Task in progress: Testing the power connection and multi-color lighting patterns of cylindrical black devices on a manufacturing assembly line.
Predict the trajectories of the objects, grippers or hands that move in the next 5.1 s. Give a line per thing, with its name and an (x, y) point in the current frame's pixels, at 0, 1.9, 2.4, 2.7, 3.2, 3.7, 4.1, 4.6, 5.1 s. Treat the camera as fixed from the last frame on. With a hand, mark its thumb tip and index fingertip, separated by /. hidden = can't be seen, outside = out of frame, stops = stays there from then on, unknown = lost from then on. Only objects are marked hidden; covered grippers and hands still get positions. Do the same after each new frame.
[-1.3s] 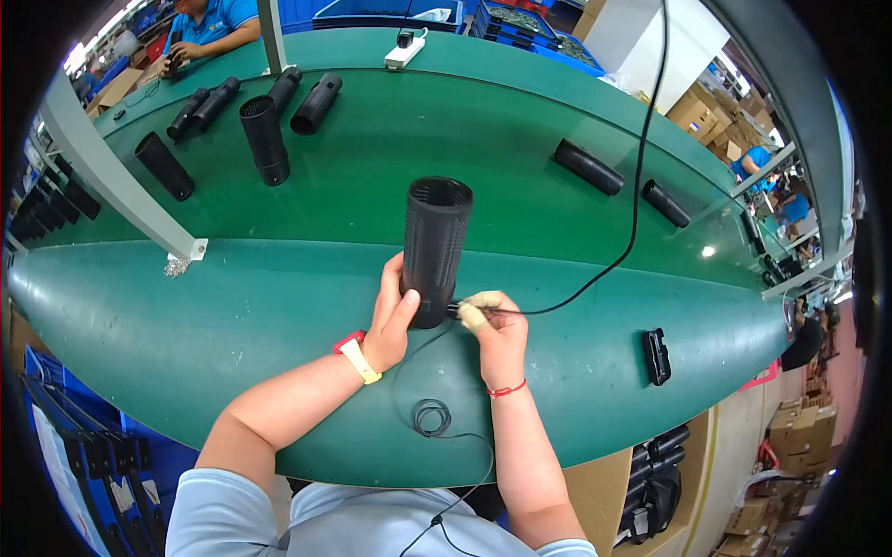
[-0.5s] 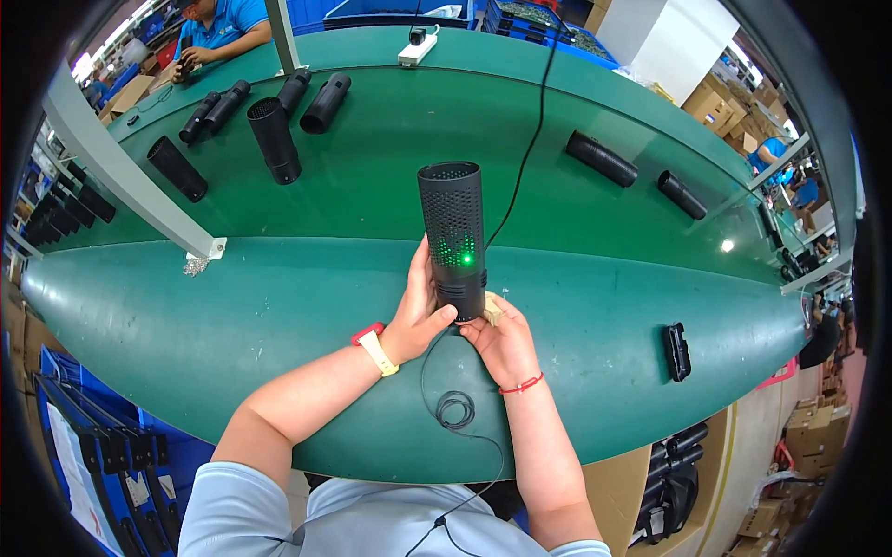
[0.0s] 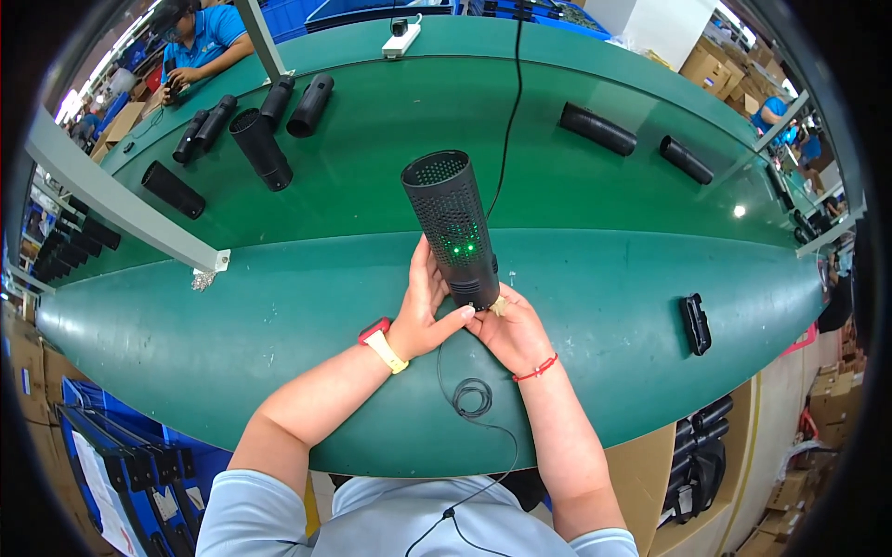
black perforated cylindrical device: (453, 231) (530, 334) (535, 335) (538, 334) (543, 332) (528, 361) (534, 366) (523, 338) (505, 237)
right hand: (487, 297)/(473, 278) (522, 300)/(508, 284) (527, 301)/(513, 285) unknown

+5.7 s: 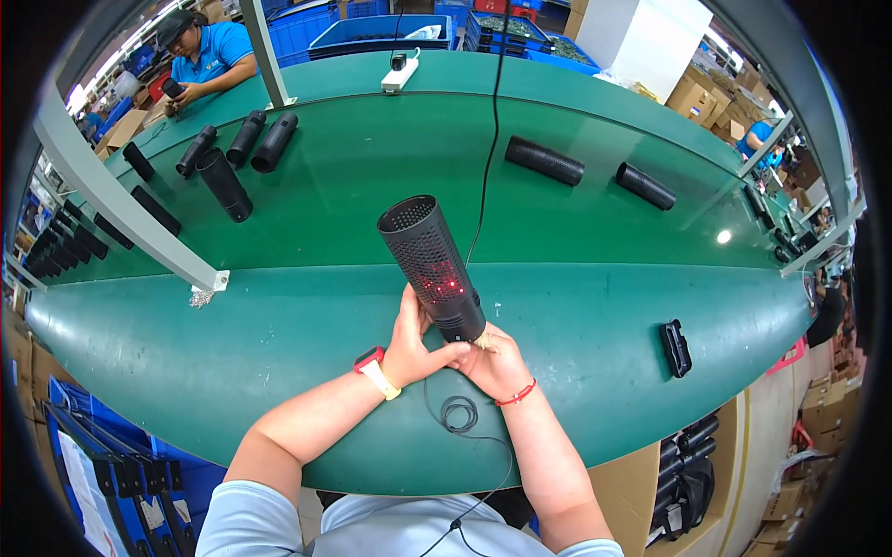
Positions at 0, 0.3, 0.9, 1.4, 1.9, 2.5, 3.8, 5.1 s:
black perforated cylindrical device: (432, 267) (426, 278) (443, 289) (431, 284) (307, 173) (287, 174) stops
black perforated cylindrical device: (544, 160) (544, 160) (544, 160) (544, 160) (544, 160) (544, 160) (423, 249) (445, 265)
black USB power cable: (493, 146) (493, 146) (605, 164) (441, 147) (625, 192) (555, 125) (513, 92) (530, 130)
thin black coiled audio cable: (459, 414) (459, 414) (472, 415) (465, 433) (493, 415) (495, 383) (477, 399) (479, 424)
left hand: (461, 346)/(433, 275) (454, 324)/(432, 269) (456, 314)/(466, 279) (441, 300)/(452, 275) (338, 184)/(317, 170) (498, 174)/(495, 135) (400, 254)/(433, 254) (441, 284)/(464, 268)
right hand: (470, 329)/(457, 320) (465, 347)/(454, 331) (519, 304)/(511, 297) (480, 329)/(487, 326) (522, 292)/(522, 281) (515, 289)/(516, 285) (495, 292)/(496, 288) (491, 337)/(492, 327)

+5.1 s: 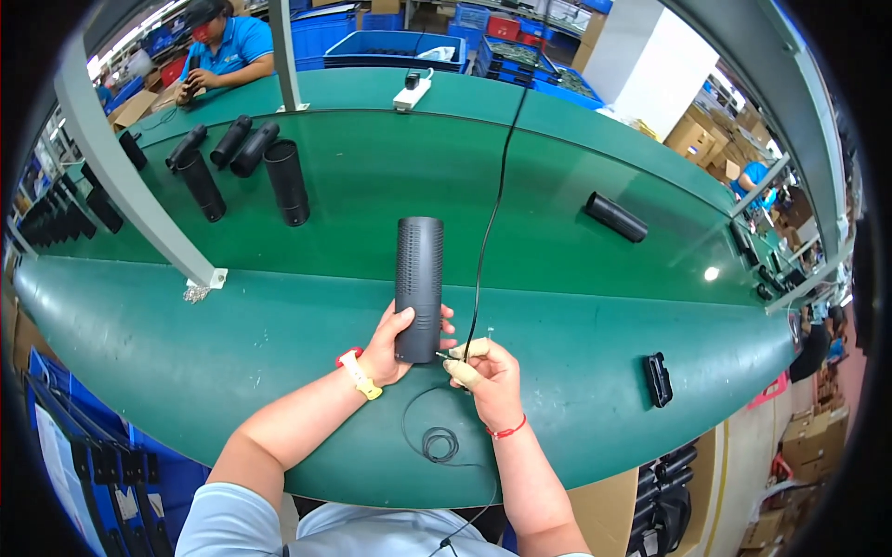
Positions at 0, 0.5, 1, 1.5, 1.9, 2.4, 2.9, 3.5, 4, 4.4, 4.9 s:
black perforated cylindrical device: (418, 290) (438, 292) (428, 289) (445, 313) (420, 295) (424, 298) (427, 301) (425, 297) (445, 301) (446, 285) (463, 292)
black USB power cable: (502, 178) (497, 195) (485, 193) (526, 201) (545, 179) (603, 231) (617, 216) (632, 199) (619, 191) (550, 150) (550, 150)
left hand: (412, 308)/(436, 294) (416, 301)/(444, 286) (428, 320)/(434, 285) (436, 351)/(441, 300) (427, 326)/(423, 282) unknown
right hand: (456, 363)/(458, 354) (462, 355)/(467, 350) (457, 367)/(469, 360) (453, 383)/(460, 374) (467, 348)/(468, 340) (484, 351)/(484, 344) unknown

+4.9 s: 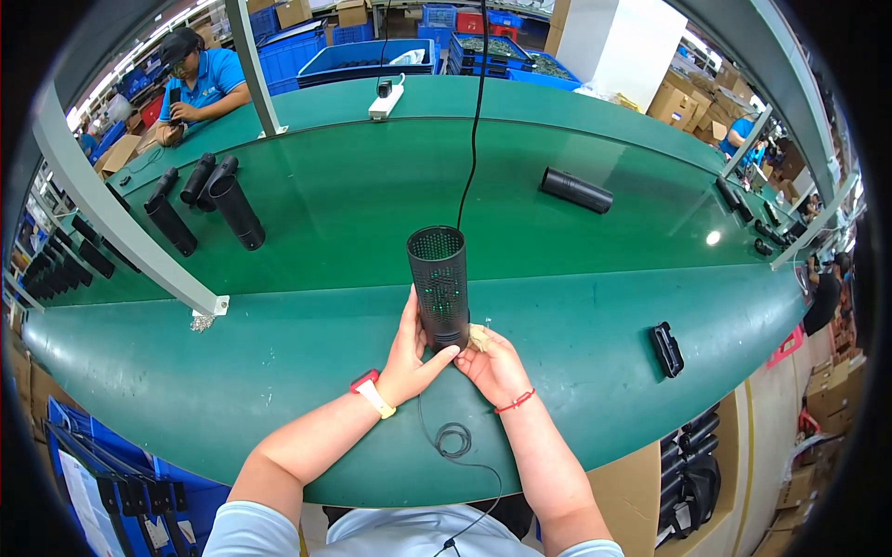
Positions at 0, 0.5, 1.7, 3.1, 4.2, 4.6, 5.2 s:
black perforated cylindrical device: (440, 288) (447, 290) (464, 296) (493, 360) (469, 390) (458, 382) (442, 303)
left hand: (453, 351)/(421, 286) (462, 355)/(424, 290) (472, 355)/(434, 291) (481, 364)/(469, 312) (497, 396)/(463, 346) (497, 391)/(456, 329) (471, 350)/(438, 296)
right hand: (474, 332)/(463, 326) (477, 329)/(464, 322) (487, 329)/(469, 318) (494, 329)/(482, 322) (501, 364)/(481, 352) (489, 360)/(473, 343) (485, 354)/(468, 345)

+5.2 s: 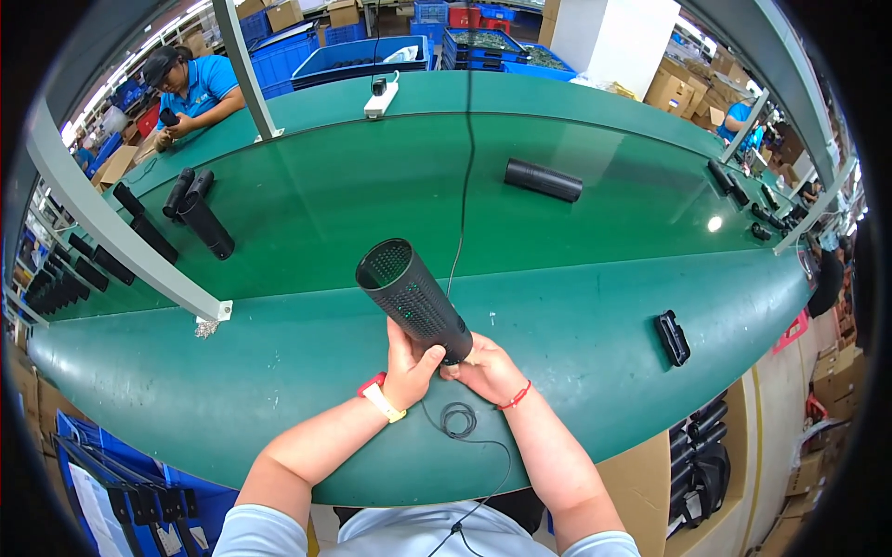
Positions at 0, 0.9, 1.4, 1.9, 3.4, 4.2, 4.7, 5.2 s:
black perforated cylindrical device: (414, 301) (421, 293) (415, 299) (421, 307) (303, 210) (285, 213) stops
black perforated cylindrical device: (544, 180) (544, 180) (544, 180) (544, 180) (544, 180) (530, 187) (518, 211) (443, 256)
black USB power cable: (470, 156) (470, 156) (552, 160) (566, 168) (488, 162) (501, 134) (457, 125) (519, 162)
thin black coiled audio cable: (457, 421) (457, 421) (455, 423) (460, 426) (484, 420) stops
left hand: (442, 348)/(409, 295) (451, 340)/(414, 285) (430, 328)/(425, 292) (450, 341)/(438, 296) (319, 218)/(293, 205) (493, 183)/(488, 153) (480, 221)/(471, 207) (402, 276)/(439, 272)
right hand: (461, 352)/(443, 343) (455, 353)/(442, 350) (471, 320)/(462, 309) (487, 313)/(485, 313) (490, 295)/(492, 285) (487, 303)/(491, 297) (495, 300)/(499, 289) (493, 306)/(489, 301)

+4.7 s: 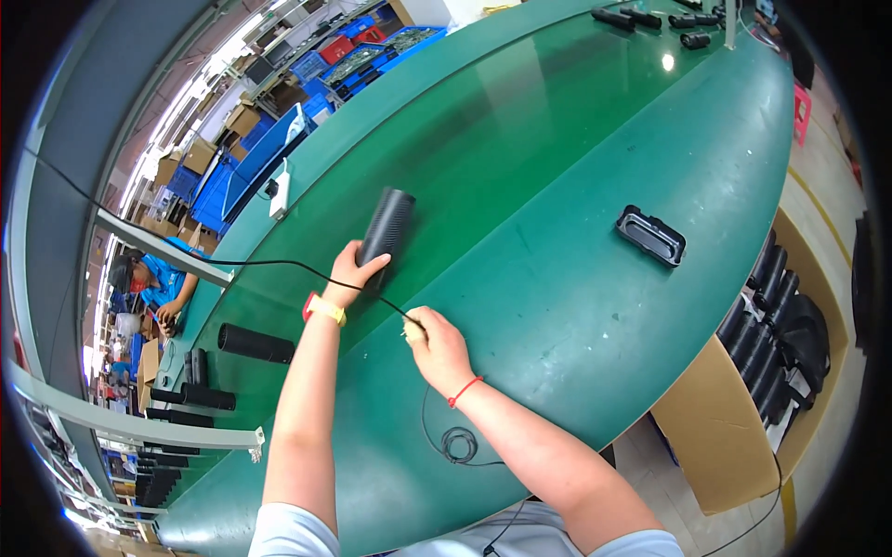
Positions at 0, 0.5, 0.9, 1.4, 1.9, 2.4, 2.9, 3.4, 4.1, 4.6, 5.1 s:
black perforated cylindrical device: (383, 238) (322, 338) (336, 337) (340, 341) (346, 347) (330, 344) (336, 349) (340, 350) (337, 340) (349, 337) (361, 334)
black USB power cable: (230, 263) (310, 229) (281, 259) (290, 258) (285, 287) (293, 265) (311, 175) (319, 212) (260, 262) stops
left hand: (381, 258)/(370, 250) (324, 360)/(353, 336) (346, 361)/(355, 333) (354, 368)/(357, 336) (365, 386)/(360, 347) (353, 374)/(348, 340) (359, 377)/(355, 343) (367, 377)/(356, 342) (363, 369)/(335, 338) (375, 376)/(333, 339) (404, 377)/(338, 343)
right hand: (416, 329)/(411, 318) (410, 338)/(407, 335) (401, 358)/(399, 353) (404, 373)/(400, 366) (407, 383)/(405, 376) (416, 372)/(414, 367) (405, 365)/(400, 355) (401, 367)/(400, 360) (406, 361)/(403, 353) (413, 355)/(405, 352) (414, 350)/(403, 349)

